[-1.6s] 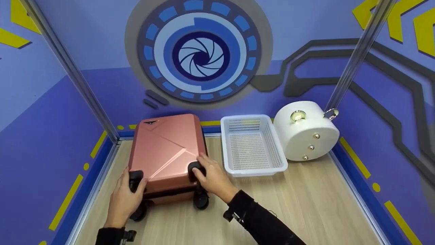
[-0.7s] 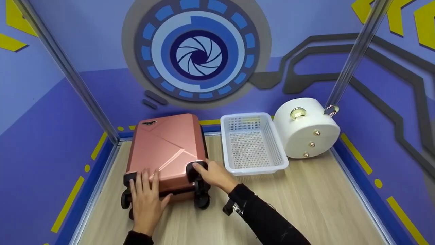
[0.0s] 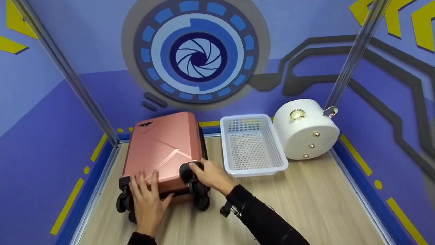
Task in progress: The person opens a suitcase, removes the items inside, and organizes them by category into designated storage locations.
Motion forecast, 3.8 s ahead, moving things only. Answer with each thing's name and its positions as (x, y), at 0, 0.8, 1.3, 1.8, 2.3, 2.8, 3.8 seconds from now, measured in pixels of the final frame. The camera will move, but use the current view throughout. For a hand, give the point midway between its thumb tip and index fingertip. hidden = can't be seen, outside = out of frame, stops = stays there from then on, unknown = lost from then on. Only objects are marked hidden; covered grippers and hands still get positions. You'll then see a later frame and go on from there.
rose-gold hard-shell suitcase: (163, 157) (164, 156) (157, 157) (152, 157) (143, 159) (140, 160) (140, 166)
left hand: (169, 186) (169, 184) (150, 177) (134, 172) (115, 173) (94, 178) (86, 196)
right hand: (198, 164) (207, 167) (211, 178) (212, 183) (218, 186) (221, 186) (224, 186)

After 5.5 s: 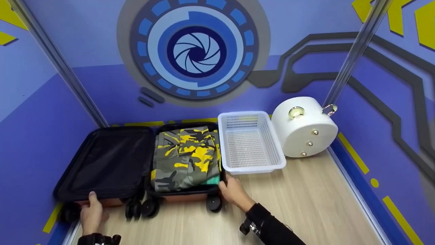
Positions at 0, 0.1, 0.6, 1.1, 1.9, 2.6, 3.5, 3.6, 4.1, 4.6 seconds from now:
white perforated plastic basket: (250, 142) (250, 142) (250, 142) (250, 142) (251, 148) (253, 156) stops
right hand: (223, 183) (223, 183) (225, 183) (242, 167) (243, 181) (246, 191) (242, 186) (239, 183) (221, 174) (218, 174)

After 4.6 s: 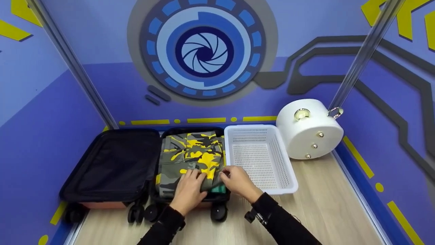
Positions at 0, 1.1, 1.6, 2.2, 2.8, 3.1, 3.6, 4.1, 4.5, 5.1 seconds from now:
left hand: (209, 184) (166, 172) (170, 171) (168, 163) (166, 160) (168, 162) (167, 159) stops

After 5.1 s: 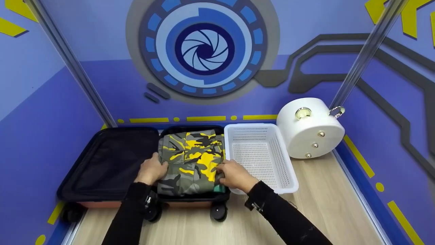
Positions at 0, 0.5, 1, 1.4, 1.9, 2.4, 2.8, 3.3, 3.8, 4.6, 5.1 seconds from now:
left hand: (164, 160) (169, 164) (170, 163) (171, 154) (165, 153) (164, 159) (166, 158) (165, 153) (174, 168) (177, 159) (170, 153)
right hand: (222, 179) (221, 179) (221, 179) (220, 171) (221, 174) (222, 182) (209, 178) (209, 168) (219, 173) (220, 171) (216, 165)

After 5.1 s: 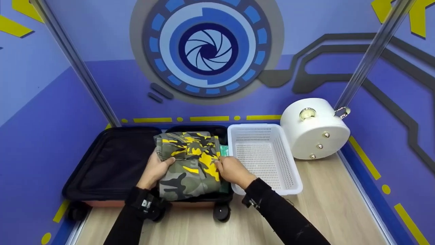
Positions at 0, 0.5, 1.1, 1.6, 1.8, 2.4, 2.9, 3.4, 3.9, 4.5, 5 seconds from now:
yellow and gray camouflage garment: (189, 165) (184, 168) (188, 166) (201, 157) (215, 145) (263, 145) (265, 155) (267, 156) (269, 160) stops
green and white tie-dye garment: (224, 152) (224, 152) (224, 152) (224, 152) (224, 152) (224, 152) (224, 152) (224, 152) (224, 152) (200, 165) (199, 165)
left hand: (174, 154) (168, 161) (171, 156) (180, 145) (191, 141) (235, 142) (242, 152) (245, 166) (235, 160) (185, 157) (182, 161)
right hand: (219, 166) (213, 161) (211, 163) (221, 150) (235, 141) (279, 139) (281, 153) (276, 158) (261, 155) (214, 167) (214, 166)

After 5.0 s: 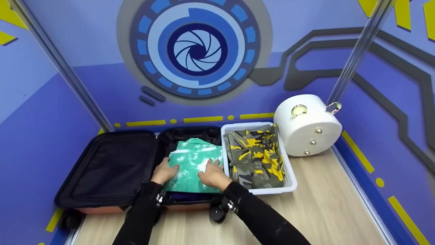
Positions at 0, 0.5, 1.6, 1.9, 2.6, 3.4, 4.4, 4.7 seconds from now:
green and white tie-dye garment: (194, 166) (194, 166) (186, 173) (185, 174) (186, 162) (224, 149) (262, 123) (256, 147)
left hand: (176, 163) (174, 169) (165, 172) (165, 170) (171, 152) (209, 130) (235, 131) (231, 148)
right hand: (208, 167) (207, 169) (213, 166) (212, 167) (214, 155) (248, 139) (289, 126) (278, 140)

